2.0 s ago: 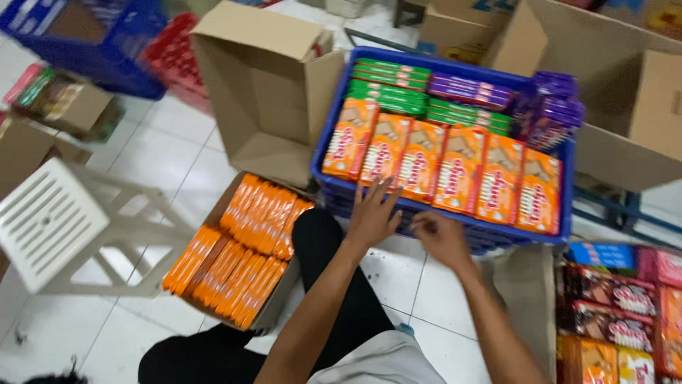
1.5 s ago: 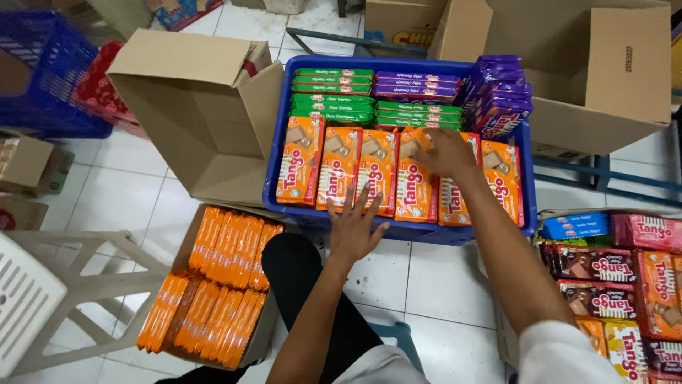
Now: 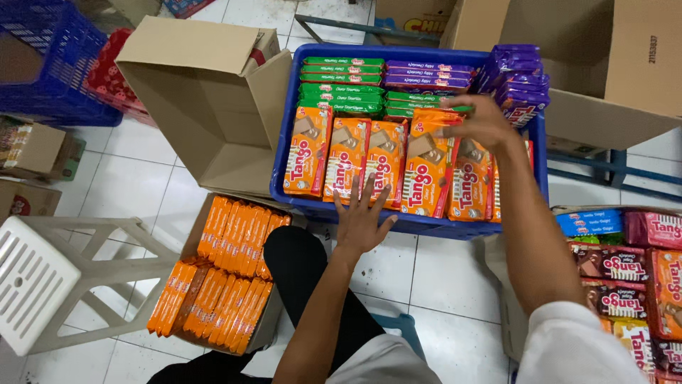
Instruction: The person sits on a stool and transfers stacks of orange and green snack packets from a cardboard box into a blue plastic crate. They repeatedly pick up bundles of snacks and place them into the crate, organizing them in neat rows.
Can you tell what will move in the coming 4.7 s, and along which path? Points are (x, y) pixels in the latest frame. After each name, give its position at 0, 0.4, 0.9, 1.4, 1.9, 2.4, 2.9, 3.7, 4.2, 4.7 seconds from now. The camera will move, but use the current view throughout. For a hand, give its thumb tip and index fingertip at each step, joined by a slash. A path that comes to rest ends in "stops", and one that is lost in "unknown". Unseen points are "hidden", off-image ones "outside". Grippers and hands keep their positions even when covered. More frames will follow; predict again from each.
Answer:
stack of orange Tango wafer packets: (429, 162) (431, 168) (442, 189) (235, 284) (173, 315) (186, 311) stops
left hand: (395, 216)/(389, 186) (397, 218)/(391, 189) (372, 209)/(380, 197) (258, 300)/(223, 245) (207, 317)/(174, 295) (213, 317)/(186, 300) (212, 314)/(188, 293) (227, 310)/(205, 290) (218, 304)/(184, 288) (215, 302)/(183, 287)
right hand: (432, 138)/(440, 107) (434, 162)/(452, 111) (454, 164)/(506, 112) (254, 226)/(267, 179) (257, 277)/(271, 238) (257, 281)/(264, 246) (256, 281)/(268, 245) (260, 276)/(268, 248) stops

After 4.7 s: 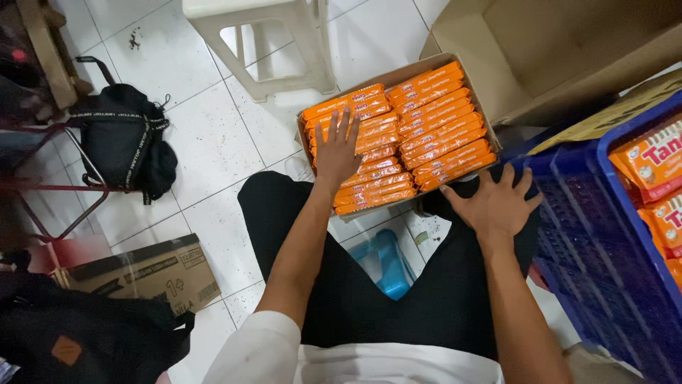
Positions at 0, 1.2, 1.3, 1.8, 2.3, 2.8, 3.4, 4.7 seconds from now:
stack of orange Tango wafer packets: (653, 158) (653, 158) (653, 158) (651, 146) (652, 141) outside outside (357, 167)
left hand: (360, 155)/(357, 116) (578, 185)/(582, 151) (577, 184)/(577, 152) (584, 186)/(576, 156) (594, 182)/(588, 146) (599, 186)/(588, 142) (585, 193)/(582, 141) (357, 186)/(359, 150)
right hand: (447, 189)/(480, 174) outside outside outside outside outside outside (457, 215)/(480, 195)

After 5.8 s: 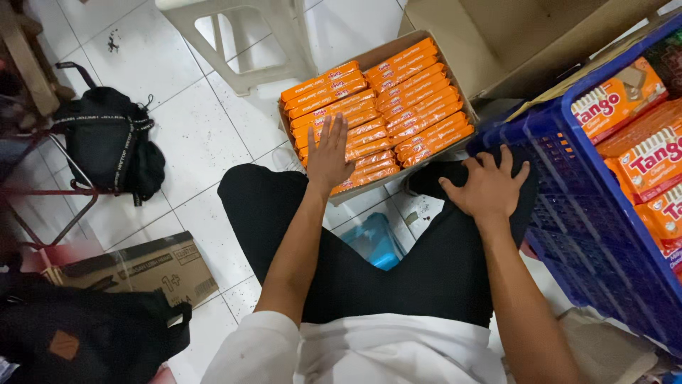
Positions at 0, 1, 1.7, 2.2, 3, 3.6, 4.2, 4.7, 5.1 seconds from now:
stack of orange Tango wafer packets: (650, 155) (650, 155) (622, 153) (668, 147) outside (418, 148) (347, 172) stops
left hand: (351, 162)/(346, 120) (509, 179)/(532, 138) (571, 166)/(576, 126) (577, 189)/(582, 128) (576, 194)/(596, 108) (397, 178)/(388, 119) (351, 191)/(351, 158) (349, 186)/(349, 149) (353, 187)/(343, 144)
right hand: (445, 180)/(464, 165) (624, 143)/(647, 144) (660, 90)/(677, 111) outside outside (480, 167)/(502, 96) (434, 188)/(448, 171) (436, 185)/(452, 171) (439, 184)/(454, 171)

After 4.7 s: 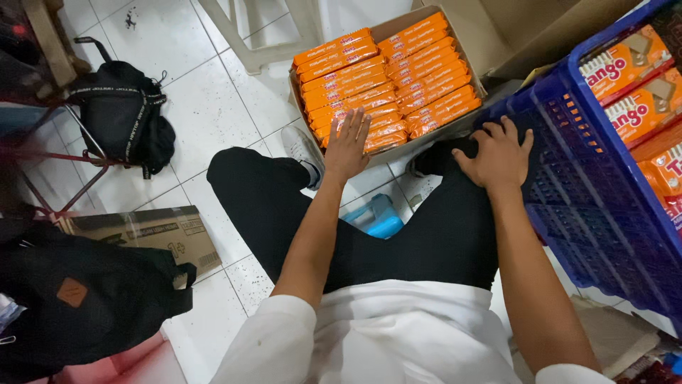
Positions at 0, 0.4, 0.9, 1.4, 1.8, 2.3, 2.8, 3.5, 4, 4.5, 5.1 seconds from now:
stack of orange Tango wafer packets: (665, 174) (665, 174) (665, 174) (665, 174) (665, 174) (681, 155) outside (535, 6) (432, 15) (420, 36) (422, 23)
left hand: (367, 156)/(369, 117) (371, 156)/(364, 111) (372, 155)/(361, 111) (403, 155)/(399, 117) (547, 162)/(590, 134) (536, 168)/(593, 129) (559, 160)/(589, 131) (519, 47)/outside (414, 48)/outside (402, 66)/(404, 23) (400, 59)/(405, 11)
right hand: (457, 150)/(472, 138) (459, 149)/(474, 139) (457, 147)/(472, 137) (485, 205)/(500, 179) (669, 190)/outside (681, 141)/outside outside (540, 49)/(577, 16) (460, 126)/(480, 120) (464, 113)/(485, 111) (466, 115)/(487, 113)

